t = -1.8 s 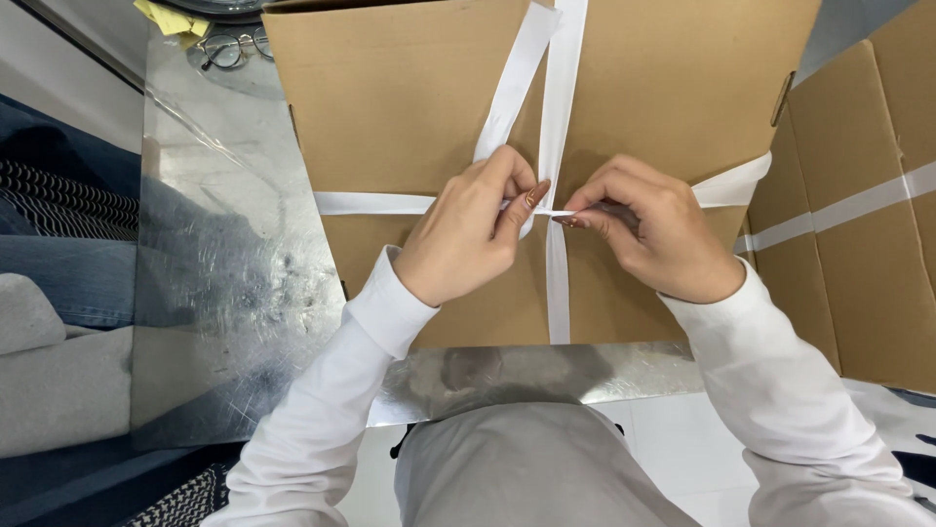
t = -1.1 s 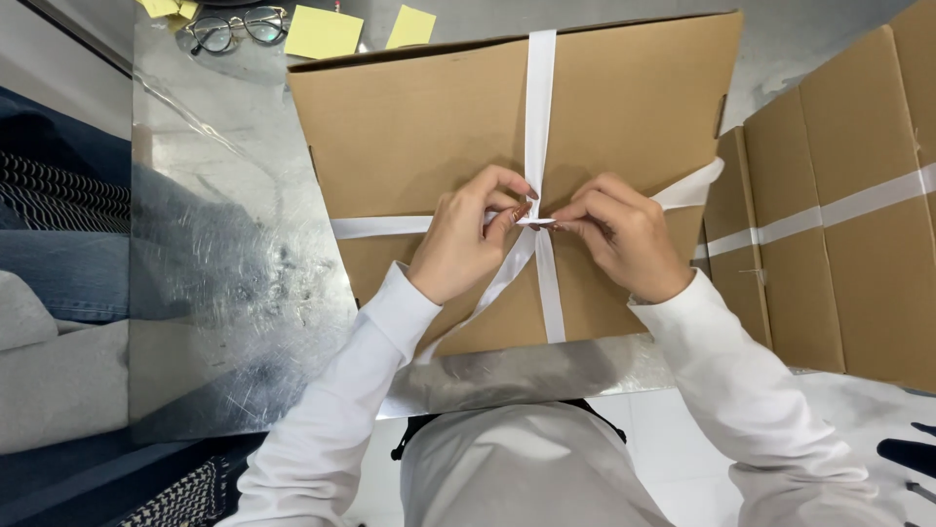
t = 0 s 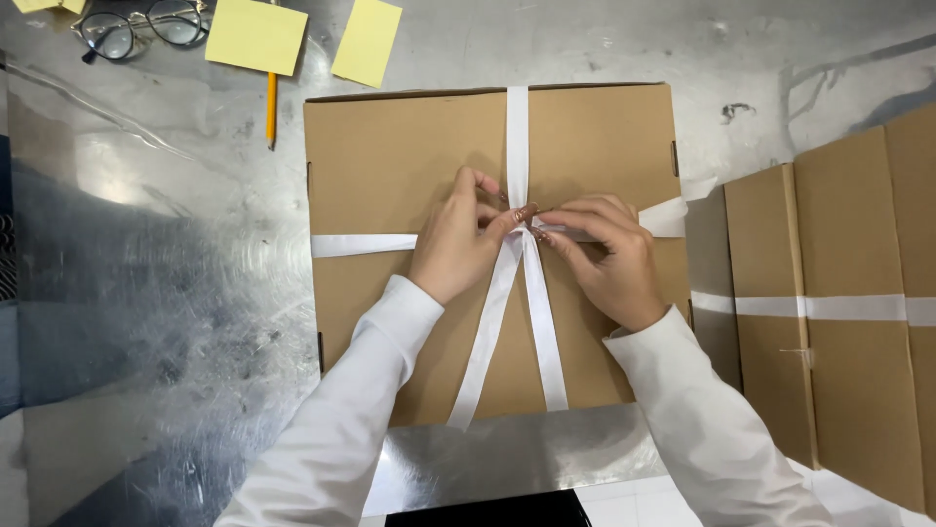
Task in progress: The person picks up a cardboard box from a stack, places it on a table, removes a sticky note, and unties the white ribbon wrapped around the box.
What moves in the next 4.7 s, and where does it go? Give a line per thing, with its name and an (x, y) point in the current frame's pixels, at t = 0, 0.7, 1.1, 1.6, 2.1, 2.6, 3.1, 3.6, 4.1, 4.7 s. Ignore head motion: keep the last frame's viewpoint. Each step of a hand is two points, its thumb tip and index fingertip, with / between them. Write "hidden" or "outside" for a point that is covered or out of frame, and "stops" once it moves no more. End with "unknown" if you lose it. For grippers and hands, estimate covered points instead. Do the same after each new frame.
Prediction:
left hand: (513, 216)/(494, 195) (512, 218)/(504, 197) (510, 224)/(507, 204) (515, 226)/(508, 205) (511, 228)/(512, 213) (510, 229)/(506, 211) (513, 223)/(500, 212) (511, 227)/(500, 206) (512, 250)/(506, 205) (501, 246)/(497, 204)
right hand: (545, 232)/(542, 218) (555, 210)/(562, 195) (550, 241)/(551, 227) (535, 244)/(538, 236) (573, 233)/(568, 244) (531, 258)/(534, 257) (546, 252)/(528, 235) (532, 246)/(528, 232) (542, 244)/(544, 239) (541, 226)/(538, 227)

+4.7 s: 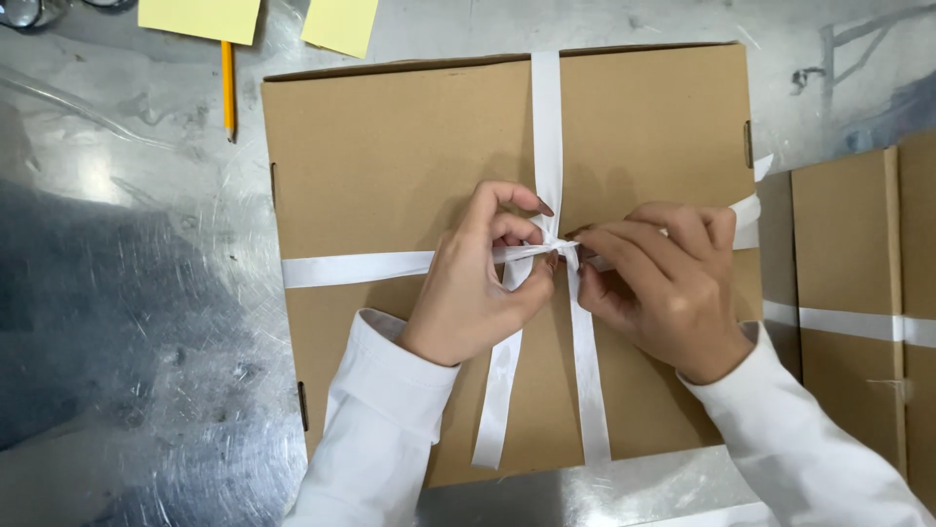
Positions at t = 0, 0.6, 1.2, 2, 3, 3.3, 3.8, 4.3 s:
white ribbon: (556, 247) (560, 238) (600, 228) (560, 260) (598, 297) (584, 254) (601, 254) (599, 291)
left hand: (539, 269)/(534, 213) (539, 257)/(529, 204) (543, 254)/(530, 204) (527, 265)/(530, 207) (495, 266)/(506, 245) (503, 263)/(511, 237) (489, 260)/(498, 224) (402, 268)/(412, 237)
right hand: (592, 240)/(589, 243) (603, 237)/(600, 224) outside (575, 284)/(577, 253) unknown

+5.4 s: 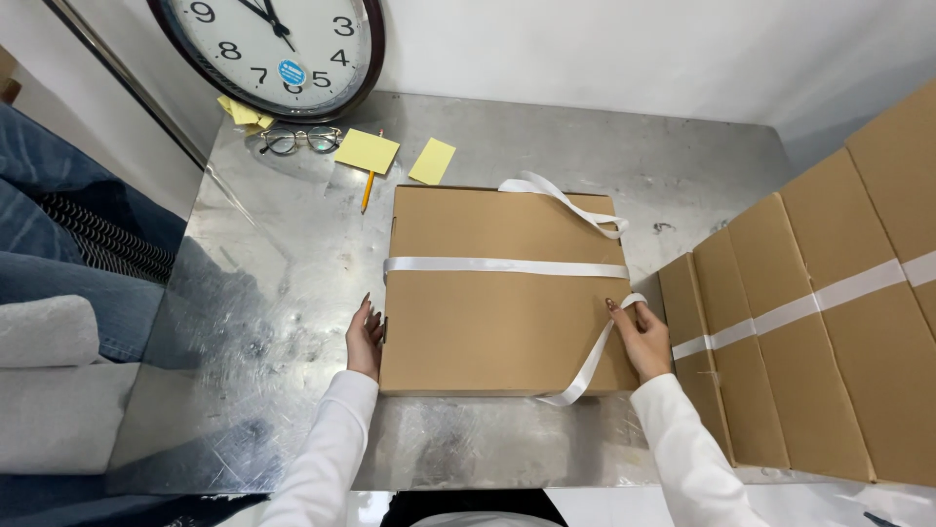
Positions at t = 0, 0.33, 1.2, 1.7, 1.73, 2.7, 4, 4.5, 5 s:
brown cardboard box: (507, 284) (508, 278) (466, 244) (506, 263) (505, 263) (470, 269) (335, 280) (315, 312) (314, 316)
white ribbon: (526, 266) (523, 257) (485, 219) (519, 248) (516, 247) (490, 135) (561, 257) (539, 258) (537, 263)
left hand: (369, 300)/(370, 296) (396, 295)/(406, 302) (349, 288)/(363, 278) (389, 298)/(387, 291) (388, 298)/(386, 291) (349, 315)/(350, 301) (191, 346)/(211, 332) (175, 383)/(197, 367) (175, 389)/(196, 372)
right hand: (599, 305)/(628, 299) (612, 299)/(630, 284) (672, 277)/(677, 267) (433, 262)/(437, 223) (426, 261)/(432, 225) (499, 112)/(511, 116) (584, 235)/(594, 228) (520, 279)/(558, 227) (526, 286)/(547, 267)

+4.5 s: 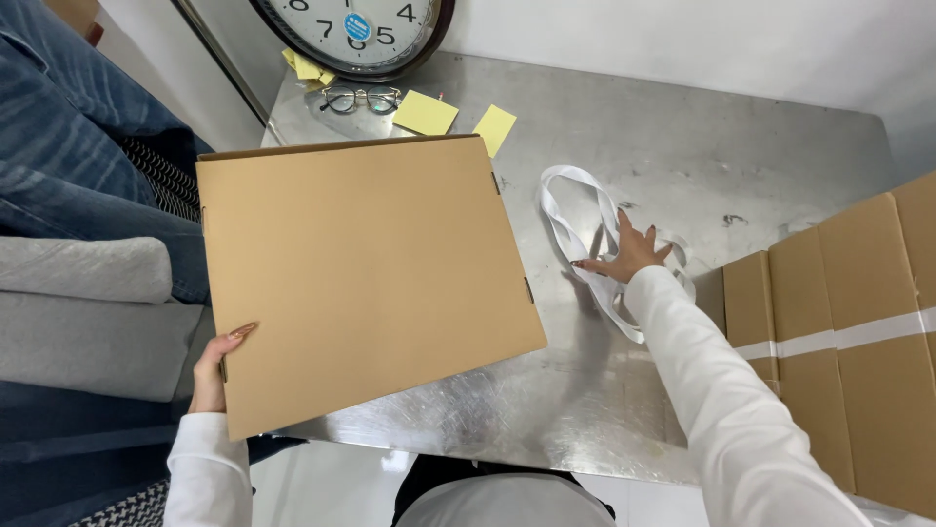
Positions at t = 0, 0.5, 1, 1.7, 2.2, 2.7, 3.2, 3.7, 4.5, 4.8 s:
brown cardboard box: (366, 275) (364, 280) (401, 271) (566, 265) (583, 263) stops
white ribbon: (597, 242) (590, 247) (634, 236) (787, 89) (640, 100) (573, 153) (545, 111) (519, 142) (552, 210) (589, 247)
left hand: (237, 330)/(256, 317) (237, 336)/(255, 321) (281, 320)/(295, 307) (456, 274)/(468, 267) (481, 250)/(463, 243) (577, 186)/(569, 135) (530, 143)/(554, 134) (546, 148)/(546, 177) (563, 222)/(575, 233) (581, 260)/(575, 262)
right hand: (574, 263)/(620, 211) (577, 269)/(600, 251) (650, 211)/(652, 206) (811, 67)/(821, 88) (635, 121)/(638, 134) (561, 174)/(564, 180) (587, 100)/(568, 81) (571, 84)/(553, 56) (621, 298)/(638, 270) (628, 290)/(645, 273)

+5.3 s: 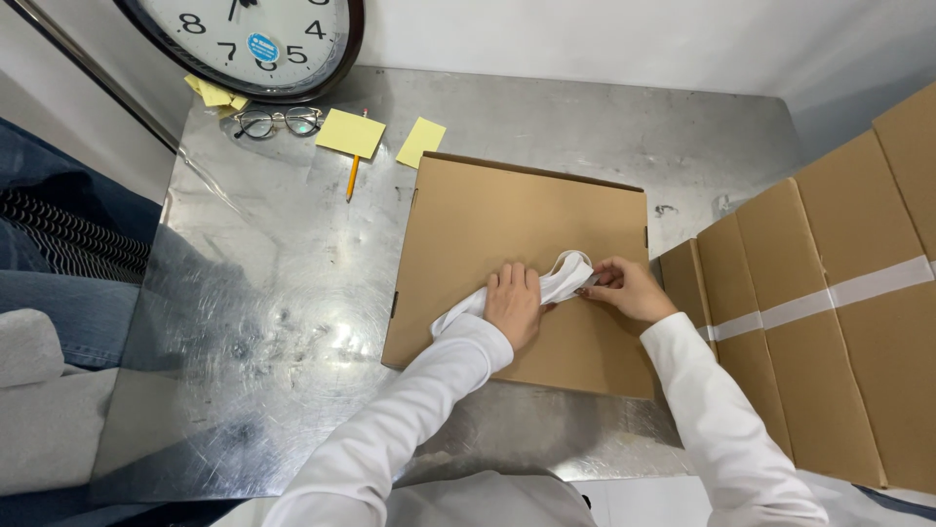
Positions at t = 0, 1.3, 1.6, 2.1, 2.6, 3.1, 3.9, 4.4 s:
white ribbon: (544, 287) (483, 279) (438, 266) (377, 245) (347, 226) (278, 216) (259, 212) (221, 173)
left hand: (542, 310)/(531, 286) (453, 299)/(464, 279) (416, 286)/(422, 271) (390, 252)/(382, 263) (342, 237)/(335, 263) (270, 223)/(279, 233) (275, 197)/(269, 207) (239, 199)/(225, 203)
right hand: (580, 294)/(592, 273) (503, 278)/(497, 262) (459, 254)/(452, 238) (420, 222)/(420, 212) (393, 200)/(395, 191) (388, 208)/(389, 194) (393, 208)/(393, 188) (400, 209)/(393, 196)

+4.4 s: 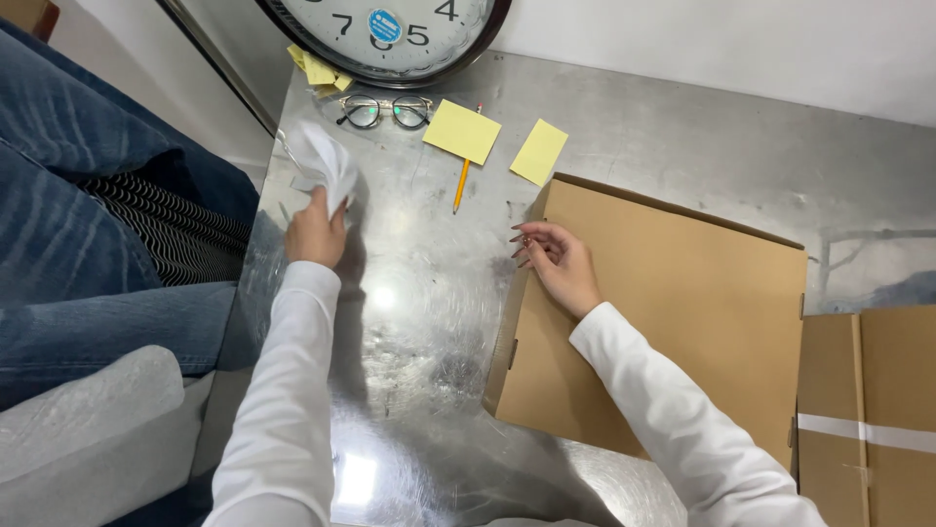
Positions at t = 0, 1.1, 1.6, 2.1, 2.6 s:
white ribbon: (328, 173) (440, 204) (451, 179) (558, 102) (562, 81)
left hand: (344, 204)/(327, 205) (443, 224)/(437, 227) (443, 229)/(429, 211) (510, 100)/(512, 94) (514, 81)/(510, 78)
right hand: (526, 243)/(520, 227) (416, 171)/(426, 177) (460, 145)/(453, 152) (602, 94)/(593, 97) (608, 76)/(606, 76)

